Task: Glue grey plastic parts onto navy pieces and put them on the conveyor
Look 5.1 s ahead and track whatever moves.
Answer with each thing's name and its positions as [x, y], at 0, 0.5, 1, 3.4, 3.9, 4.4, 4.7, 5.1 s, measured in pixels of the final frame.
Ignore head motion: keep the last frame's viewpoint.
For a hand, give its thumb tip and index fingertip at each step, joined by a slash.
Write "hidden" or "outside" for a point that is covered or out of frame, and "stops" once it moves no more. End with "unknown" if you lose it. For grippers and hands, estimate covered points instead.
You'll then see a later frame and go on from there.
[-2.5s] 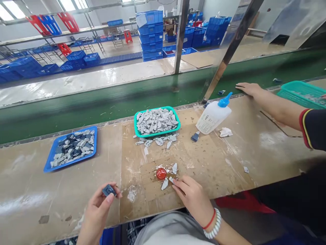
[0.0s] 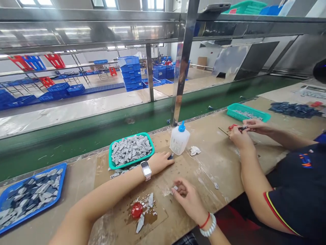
navy plastic piece: [171, 157] [152, 174] outside hidden hidden hidden hidden hidden
small grey plastic part: [175, 189] [181, 189] [149, 219] hidden hidden hidden hidden hidden
navy plastic piece: hidden [166, 123] [166, 123] [166, 123] [130, 140] [66, 171] outside [140, 229]
small grey plastic part: hidden hidden hidden hidden hidden [150, 214] [148, 222] [155, 215]
left hand: [169, 162]/[175, 161] [156, 186]/[154, 172] outside [59, 172]/[64, 167] unknown
right hand: [175, 189]/[172, 188] [183, 190]/[180, 187] [156, 229]/[150, 222] [103, 191]/[109, 192] unknown

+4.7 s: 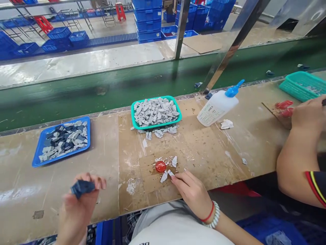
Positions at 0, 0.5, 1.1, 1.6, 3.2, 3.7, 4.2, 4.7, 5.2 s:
navy plastic piece: [83, 187] [149, 181] [162, 173] [135, 197] hidden hidden hidden hidden hidden
small grey plastic part: [171, 174] [182, 171] [162, 178] [131, 206] hidden hidden hidden hidden hidden
navy plastic piece: [198, 85] [198, 85] [198, 85] [198, 85] [198, 85] [158, 80] [118, 74] [95, 207] [152, 178]
small grey plastic part: hidden hidden hidden hidden hidden [176, 132] [187, 145] [175, 174] [181, 172]
left hand: [63, 197]/[90, 183] [150, 185]/[154, 184] [166, 176]/[171, 178] [136, 202]/[140, 192] unknown
right hand: [176, 181]/[170, 180] [187, 176]/[183, 172] [177, 188]/[163, 190] [146, 217]/[136, 225] [142, 140]/[147, 141] [176, 131]/[175, 135] [193, 150]/[186, 148] [184, 180]/[175, 181] [190, 174]/[182, 173]

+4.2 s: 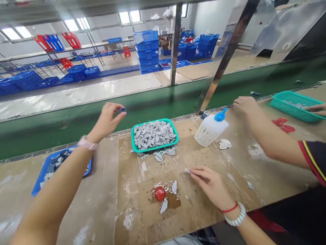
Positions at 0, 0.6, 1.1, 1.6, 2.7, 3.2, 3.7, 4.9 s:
navy plastic piece: [122, 110] outside [150, 211] [165, 208] hidden hidden hidden hidden
small grey plastic part: [187, 171] [177, 205] [181, 203] [172, 212] hidden hidden hidden hidden
navy plastic piece: hidden [182, 124] [182, 124] [182, 124] [182, 124] hidden hidden [153, 213]
small grey plastic part: hidden hidden hidden hidden hidden [190, 167] [188, 179] [176, 207]
left hand: [113, 116]/[115, 115] outside/[96, 237] [155, 214]/[159, 204] [176, 217]/[176, 203] unknown
right hand: [194, 176]/[186, 174] [186, 213]/[177, 214] [191, 206]/[183, 205] [186, 218]/[176, 218] [140, 167]/[143, 171] [188, 171]/[188, 167] [194, 182]/[187, 180] [182, 213]/[175, 209]

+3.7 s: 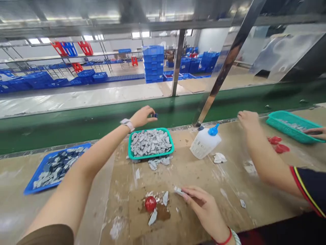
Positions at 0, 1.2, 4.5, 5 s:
small grey plastic part: [178, 191] [164, 218] hidden hidden
right hand: [185, 194]/[178, 191] [169, 225]/[163, 220] unknown

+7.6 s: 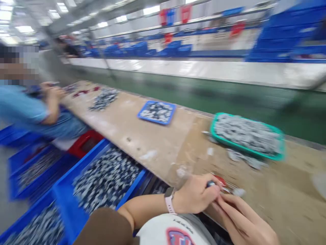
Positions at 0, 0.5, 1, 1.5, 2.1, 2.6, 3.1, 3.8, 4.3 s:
navy plastic piece: [310, 115] [310, 115] [310, 115] [236, 94] [237, 86] [197, 160] [199, 160] [201, 159] [226, 170]
small grey plastic part: hidden hidden hidden [233, 141] [282, 168] [267, 181] [252, 194] [231, 184] [251, 176]
left hand: [217, 190]/[226, 192] [117, 179]/[115, 178] [167, 111]/[166, 110] [227, 102]/[228, 100] [202, 96]/[199, 100] [187, 150]/[186, 161] unknown

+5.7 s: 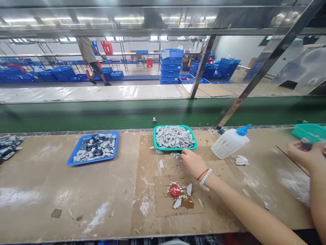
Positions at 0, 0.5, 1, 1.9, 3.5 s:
navy plastic piece: [154, 120] [154, 120] [144, 115] [154, 196] hidden
small grey plastic part: hidden [177, 160] [205, 177] [191, 200] hidden
right hand: [180, 158]/[182, 161] [181, 162]/[180, 164] [206, 178]/[205, 176] [201, 206]/[193, 205] [197, 216]/[190, 217]

